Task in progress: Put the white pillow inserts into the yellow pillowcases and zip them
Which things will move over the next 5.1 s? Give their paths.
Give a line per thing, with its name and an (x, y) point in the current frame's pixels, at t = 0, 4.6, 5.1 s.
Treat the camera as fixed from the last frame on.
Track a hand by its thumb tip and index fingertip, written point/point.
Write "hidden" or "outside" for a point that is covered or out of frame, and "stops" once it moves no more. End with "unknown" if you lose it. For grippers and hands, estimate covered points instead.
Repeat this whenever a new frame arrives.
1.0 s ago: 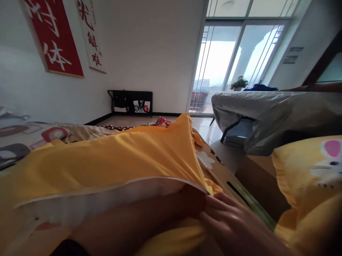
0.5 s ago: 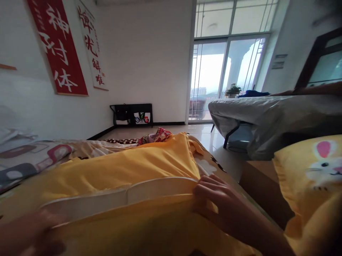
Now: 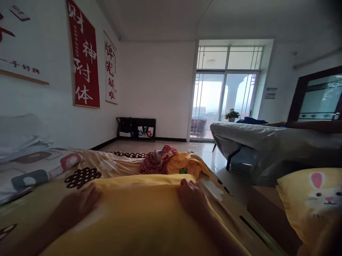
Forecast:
yellow pillowcase with white pillow insert: (136, 217) outside outside
right hand: (180, 189)/(181, 193) (201, 241)/(197, 247) (187, 214)/(187, 215)

